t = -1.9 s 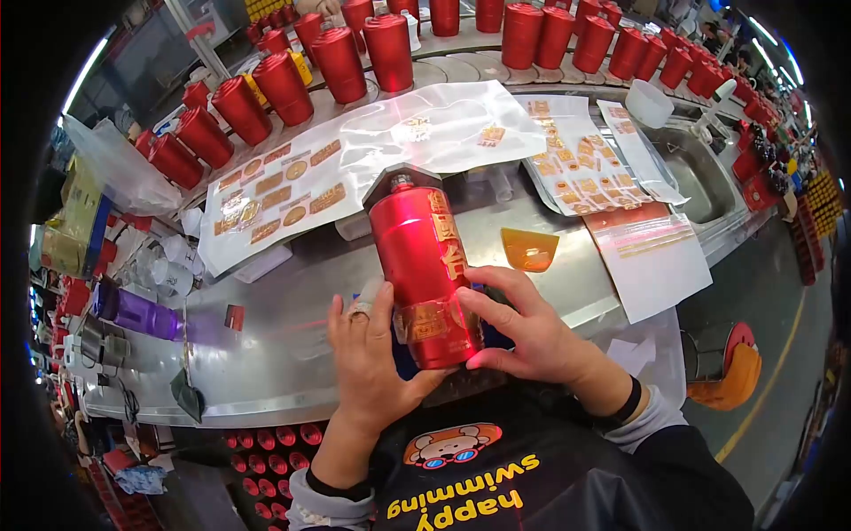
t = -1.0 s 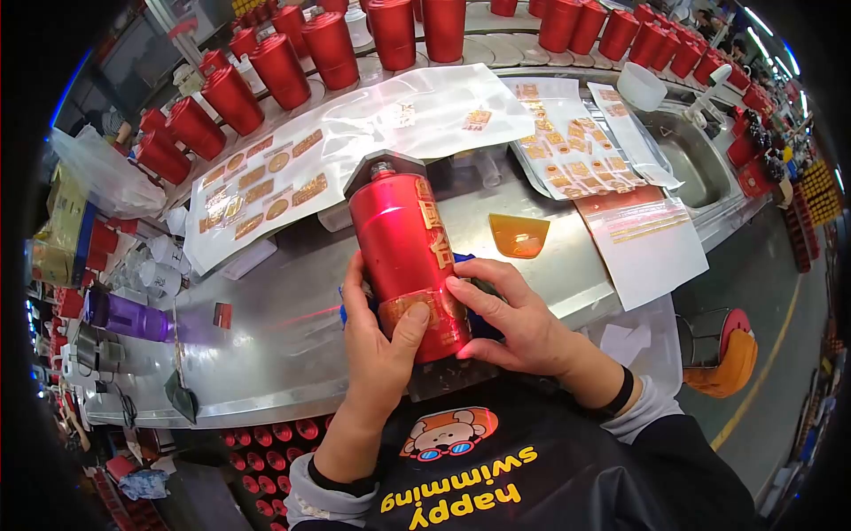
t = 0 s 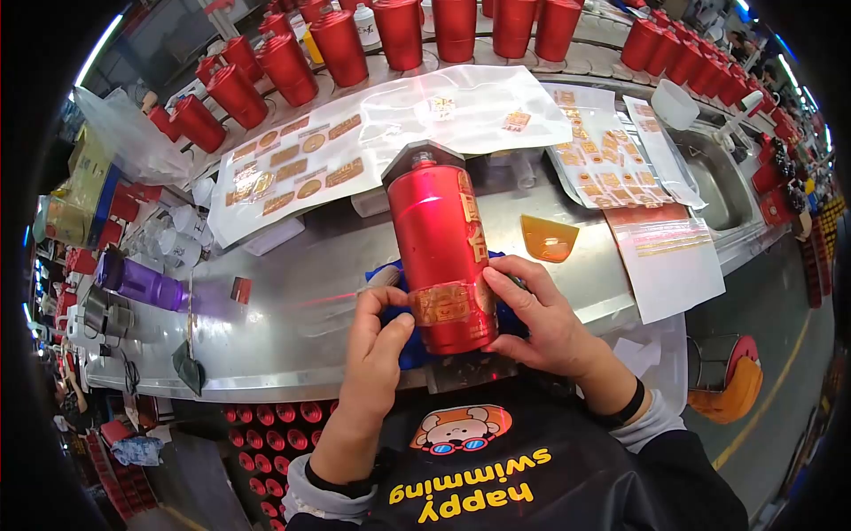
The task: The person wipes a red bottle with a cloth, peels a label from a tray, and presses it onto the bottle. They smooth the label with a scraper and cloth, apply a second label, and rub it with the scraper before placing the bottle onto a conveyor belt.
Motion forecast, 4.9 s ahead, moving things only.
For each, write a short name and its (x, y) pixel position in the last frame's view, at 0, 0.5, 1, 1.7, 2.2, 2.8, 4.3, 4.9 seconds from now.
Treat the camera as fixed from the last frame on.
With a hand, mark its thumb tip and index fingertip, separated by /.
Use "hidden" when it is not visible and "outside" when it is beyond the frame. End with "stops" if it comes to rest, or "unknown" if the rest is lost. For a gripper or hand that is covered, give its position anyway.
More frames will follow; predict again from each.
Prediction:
gold label: (443, 304) (441, 305) (441, 305) (463, 311) (442, 312) (430, 310) (438, 301) (436, 304)
left hand: (405, 317)/(404, 297) (404, 311)/(398, 312) (402, 311)/(396, 294) (440, 303)/(436, 308) (413, 304)/(412, 306) (393, 305)/(390, 308) (406, 302)/(407, 300) (402, 304)/(402, 304)
right hand: (489, 348)/(486, 273) (490, 347)/(486, 274) (489, 352)/(489, 272) (504, 319)/(502, 254) (484, 289)/(488, 233) (448, 304)/(493, 224) (460, 300)/(492, 228) (448, 301)/(494, 222)

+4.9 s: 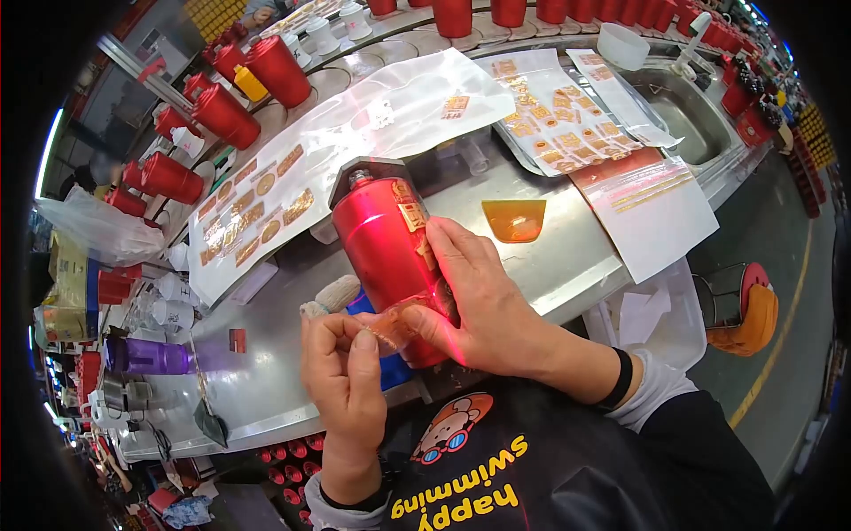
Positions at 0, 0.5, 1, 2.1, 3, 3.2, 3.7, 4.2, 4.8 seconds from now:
left hand: (361, 333)/(363, 331) (380, 329)/(379, 329) (362, 336)/(364, 333) (356, 329)/(357, 332) (356, 328)/(357, 330) (359, 328)/(361, 330) (376, 323)/(383, 333) (385, 327)/(386, 336) (431, 362)/(381, 318)
right hand: (411, 316)/(439, 225) (436, 286)/(437, 227) (428, 301)/(438, 230) (432, 296)/(439, 228) (416, 306)/(435, 223) stops

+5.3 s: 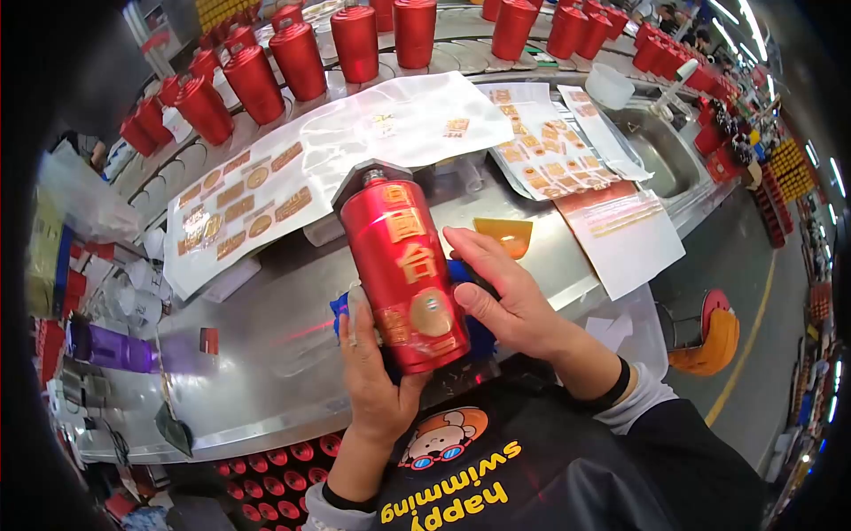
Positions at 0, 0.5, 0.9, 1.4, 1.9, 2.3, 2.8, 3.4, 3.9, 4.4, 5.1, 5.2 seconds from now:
gold label: hidden (454, 297) (449, 306) (424, 316) (437, 313) (428, 312) (426, 318) (434, 313) stops
left hand: (438, 355)/(367, 299) (449, 355)/(364, 298) (450, 356)/(371, 294) (443, 367)/(366, 295) (386, 312)/(356, 264) (388, 309)/(357, 260) (393, 311)/(359, 263) (404, 305)/(360, 257) (396, 301)/(356, 255) (417, 307)/(359, 257) (426, 310)/(360, 257) (427, 310)/(360, 258)
right hand: (457, 293)/(448, 234) (464, 302)/(468, 275) (477, 303)/(481, 293) (478, 309)/(481, 287) (466, 311)/(469, 300) (449, 321)/(458, 305) (452, 313)/(466, 306) (459, 299)/(473, 294) stops

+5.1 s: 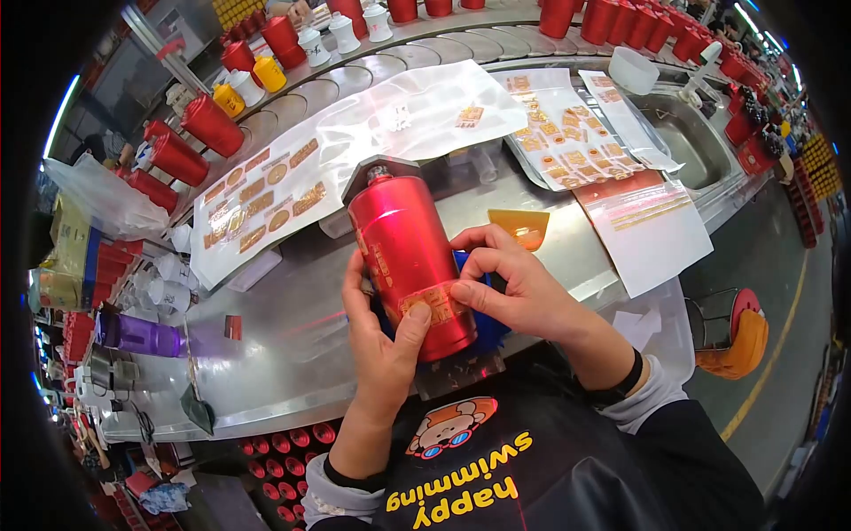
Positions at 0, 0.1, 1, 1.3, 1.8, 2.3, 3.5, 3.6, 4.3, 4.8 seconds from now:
gold label: (429, 304) (430, 304) (439, 305) (431, 305) (420, 306) (419, 303) (435, 301) (432, 303) (439, 302) (453, 295)
dark green scraper: hidden hidden (477, 291) (480, 286) (466, 354) (475, 265) (472, 329) (454, 348) (449, 372) (466, 277)
left hand: (422, 304)/(363, 251) (423, 305)/(363, 252) (448, 344)/(423, 303) (440, 344)/(461, 311) (417, 359)/(406, 331) (433, 353)/(452, 332) (422, 352)/(401, 325) (426, 349)/(395, 328) (429, 353)/(369, 306) (442, 347)/(352, 296)
right hand: (454, 297)/(469, 289) (455, 296)/(468, 287) (478, 278)/(471, 255) (480, 273)/(479, 245) (469, 334)/(453, 317) (474, 276)/(470, 254) (476, 337)/(459, 321) (476, 351)/(454, 337) (466, 360)/(451, 348) (469, 287)/(458, 269)

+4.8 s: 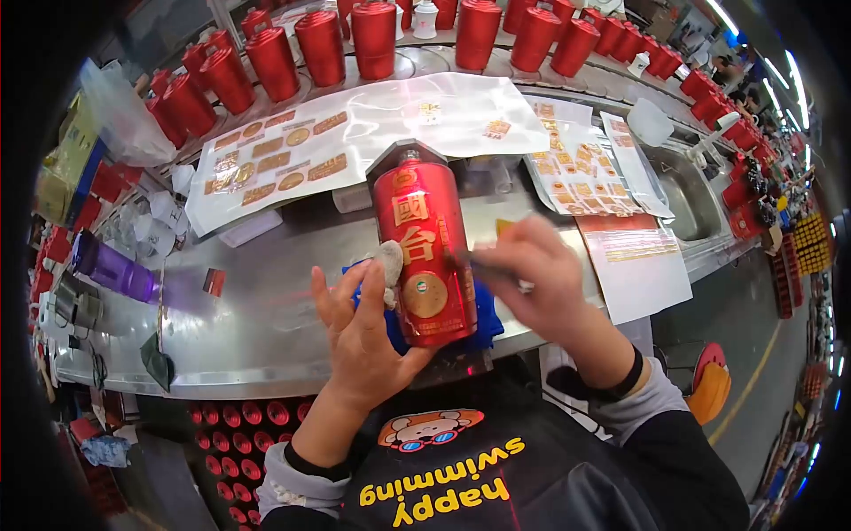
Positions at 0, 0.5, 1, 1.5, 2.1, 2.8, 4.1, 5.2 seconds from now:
dark green scraper: (487, 267) (498, 305) (491, 309) (493, 308) (498, 299) (505, 301) (489, 282) (521, 300)
left hand: (440, 336)/(372, 263) (433, 339)/(383, 259) (424, 367)/(411, 324) (421, 355)/(391, 312) (413, 353)/(410, 321) (419, 350)/(420, 327) (425, 358)/(425, 323) (420, 325)/(417, 312)
right hand: (485, 278)/(483, 257) (493, 317)/(492, 300) (489, 306)/(489, 296) (492, 304)/(493, 292) (494, 295)/(494, 272) (500, 302)/(497, 277) (481, 287)/(476, 256) (517, 300)/(510, 276)

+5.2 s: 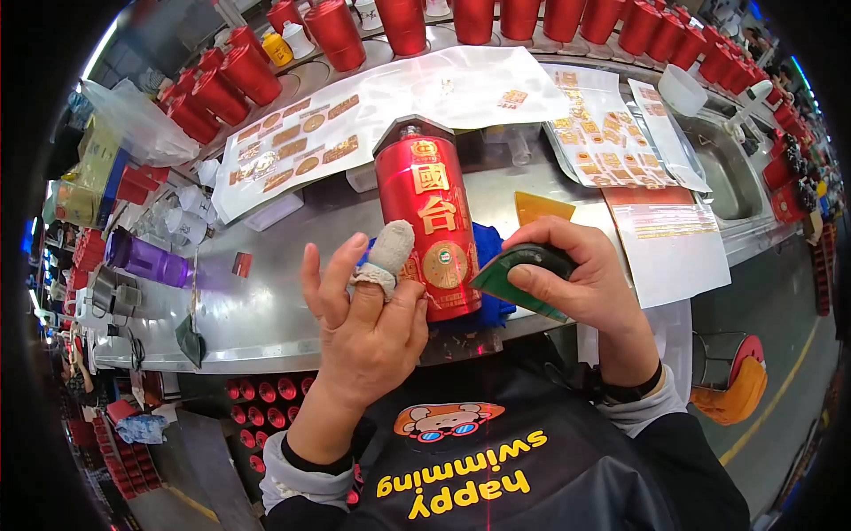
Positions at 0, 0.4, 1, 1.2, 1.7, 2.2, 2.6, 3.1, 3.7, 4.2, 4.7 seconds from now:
dark green scraper: (520, 276) (520, 276) (520, 275) (521, 276) (514, 279) (520, 275) (523, 274) (497, 258) (498, 272) (513, 279) (528, 286)
left hand: (415, 302)/(410, 288) (411, 300)/(408, 291) (408, 306)/(404, 295) (411, 310)/(404, 296) (418, 305)/(411, 298) (422, 306)/(409, 303) (420, 303)/(407, 301) (406, 294)/(391, 288) (421, 298)/(388, 258) (442, 323)/(382, 248) (444, 320)/(390, 250)

